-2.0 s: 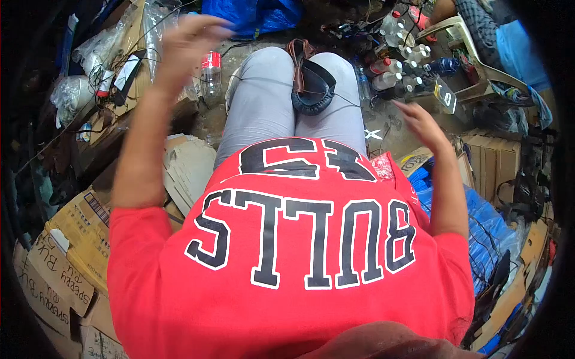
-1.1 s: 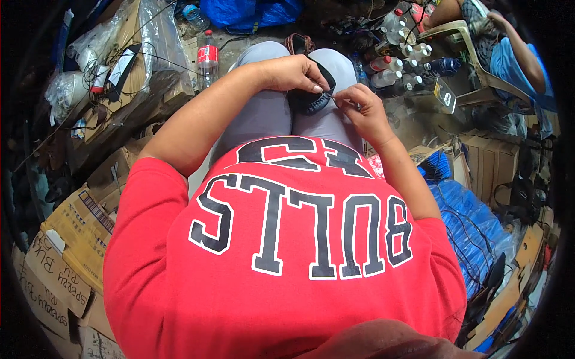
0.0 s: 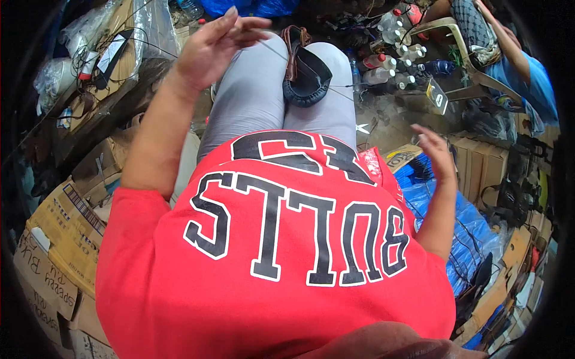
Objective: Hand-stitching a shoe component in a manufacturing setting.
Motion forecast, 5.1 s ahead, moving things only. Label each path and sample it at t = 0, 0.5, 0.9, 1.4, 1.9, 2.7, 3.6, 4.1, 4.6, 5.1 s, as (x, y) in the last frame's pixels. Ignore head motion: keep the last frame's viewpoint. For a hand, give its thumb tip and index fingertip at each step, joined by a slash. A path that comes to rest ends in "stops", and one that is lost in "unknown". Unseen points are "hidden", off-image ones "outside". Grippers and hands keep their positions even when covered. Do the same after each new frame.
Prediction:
black thread with needles: (331, 87) (326, 89) (332, 93) (342, 93) (338, 94) (336, 92) (316, 91) (321, 92) stops
left hand: (249, 14)/(260, 33) (176, 11)/(192, 18) (325, 77)/(325, 69) (320, 80)/(329, 78) (315, 86)/(328, 79) (316, 86)/(329, 80) (287, 86)/(302, 81) (298, 92)/(309, 90) (296, 85)/(308, 85) (309, 85)/(317, 84)
right hand: (422, 134)/(417, 126) (436, 137)/(428, 135) (335, 96)/(345, 102) (357, 102)/(350, 90) (355, 97)/(346, 89) (346, 93)/(340, 85) (338, 108)/(331, 94) (340, 103)/(333, 94) (343, 98)/(331, 93) (339, 98)/(328, 90)

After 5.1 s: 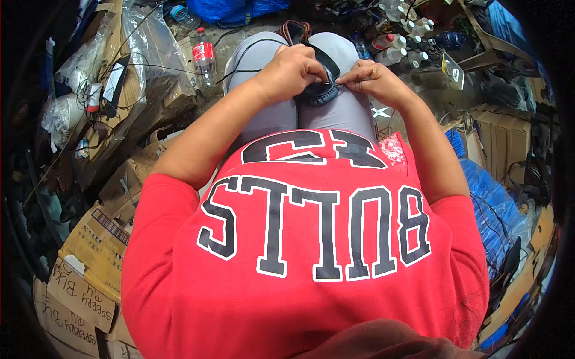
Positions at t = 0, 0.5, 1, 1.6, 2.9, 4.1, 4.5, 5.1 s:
black and brown leather shoe upper: (317, 74) (318, 68) (318, 68) (320, 64) (307, 67) (307, 68) (313, 77) (313, 78)
black thread with needles: (332, 85) (333, 79) (340, 78) (352, 73) (305, 84) (303, 79) (343, 81) (339, 81)
left hand: (318, 80)/(325, 78) (317, 85)/(318, 76) (309, 78)/(309, 74) (319, 78)/(318, 75) (281, 88)/(284, 87) (92, 92)/(81, 86) (327, 78)/(329, 69) (327, 80)/(331, 78)
right hand: (351, 89)/(338, 82) (341, 84)/(337, 79) (351, 75)/(354, 75) (372, 50)/(376, 46) (321, 76)/(332, 72) (461, 136)/(460, 133) (352, 78)/(349, 71) (345, 88)/(342, 82)

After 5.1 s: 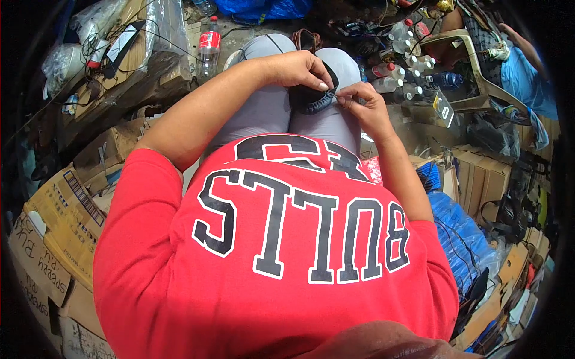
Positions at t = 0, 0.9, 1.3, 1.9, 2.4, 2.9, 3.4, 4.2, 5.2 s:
black and brown leather shoe upper: (313, 86) (312, 79) (312, 79) (312, 79) (309, 71) (318, 61) (312, 61) (311, 61) (319, 65)
black thread with needles: (336, 95) (313, 92) (335, 95) (332, 92) (266, 53) (305, 10) (265, 67) (258, 53) (339, 101)
left hand: (326, 91)/(330, 90) (256, 93)/(253, 85) (233, 1)/(241, 25) (266, 19)/(260, 19) (293, 37)/(285, 29) (293, 33)/(300, 22) (278, 69)/(278, 60) (233, 16)/(220, 15) (310, 107)/(309, 94)
right hand: (341, 103)/(339, 96) (474, 129)/(468, 112) (415, 149)/(414, 147) (405, 94)/(406, 70) (323, 97)/(329, 94) (333, 90)/(336, 99) (330, 93)/(332, 102) (324, 82)/(333, 89) (352, 107)/(361, 114)

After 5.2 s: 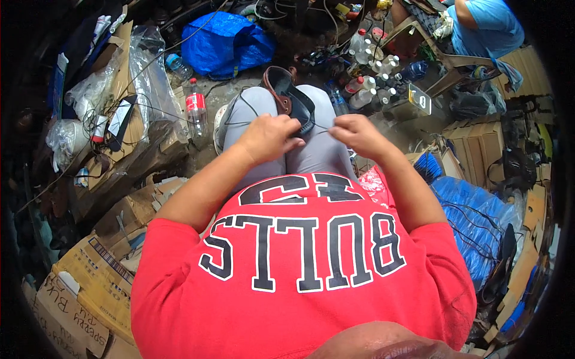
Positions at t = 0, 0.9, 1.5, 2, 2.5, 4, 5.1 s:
black thread with needles: (320, 129) (318, 121) (315, 120) (310, 119) (311, 121) (307, 123) (308, 118)
left hand: (297, 142)/(293, 131) (304, 112)/(308, 110) (300, 118)/(311, 111) (274, 106)/(289, 98) (285, 123)/(292, 119) (285, 130)/(294, 125) (298, 126)/(297, 118)
right hand: (331, 131)/(341, 134) (329, 120)/(322, 115) (327, 121)/(317, 116) (323, 126)/(317, 120) (331, 129)/(318, 124) (325, 127)/(315, 120) (315, 121)/(312, 118)

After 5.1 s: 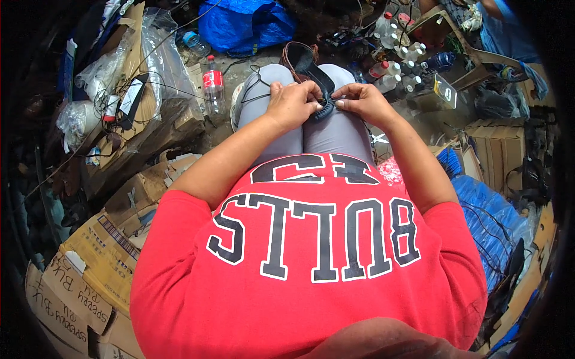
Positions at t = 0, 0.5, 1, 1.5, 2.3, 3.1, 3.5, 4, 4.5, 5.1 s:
black thread with needles: (330, 101) (331, 101) (333, 101) (332, 100) (332, 100) (340, 101) (326, 103) (345, 107) (315, 104) (338, 100)
left hand: (318, 108)/(318, 100) (319, 96)/(314, 94) (320, 96)/(316, 93) (313, 103)/(312, 96) (307, 102)/(306, 98) (314, 104)/(317, 102) (275, 104)/(280, 101) (250, 57)/(265, 64) (37, 156)/(34, 155) (322, 100)/(325, 90)
right hand: (336, 104)/(333, 100) (337, 104)/(335, 102) (344, 108)/(332, 100) (340, 106)/(332, 98) (342, 99)/(348, 98) (360, 91)/(361, 87) (364, 106)/(362, 104) (405, 51)/(398, 58) (456, 152)/(460, 152) (345, 100)/(341, 93)

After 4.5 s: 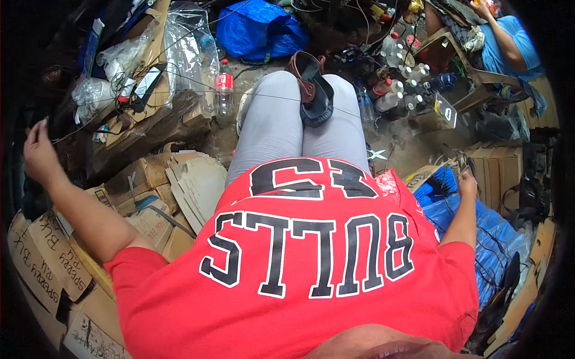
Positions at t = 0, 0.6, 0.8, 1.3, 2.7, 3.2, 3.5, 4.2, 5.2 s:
black and brown leather shoe upper: (314, 92) (313, 94) (313, 93) (315, 95) (313, 93) (313, 91) (299, 82) (314, 78) (312, 89)
black thread with needles: (316, 103) (338, 107) (335, 110) (332, 113) (330, 111) (297, 85) (326, 101) (270, 68) (340, 113)
left hand: (51, 114)/(48, 114) (324, 105)/(327, 97) (324, 109)/(325, 104) (319, 115)/(328, 112) (224, 58)/(231, 73) (306, 73)/(292, 69) (278, 66)/(268, 65) (291, 67)/(286, 59) (336, 101)/(333, 93)
right hand: (452, 170)/(456, 170) (345, 108)/(342, 101) (341, 111)/(338, 105) (345, 120)/(337, 116) (431, 141)/(425, 142) (332, 106)/(335, 87) (320, 111)/(330, 98) (328, 101)/(341, 108) (344, 115)/(356, 123)

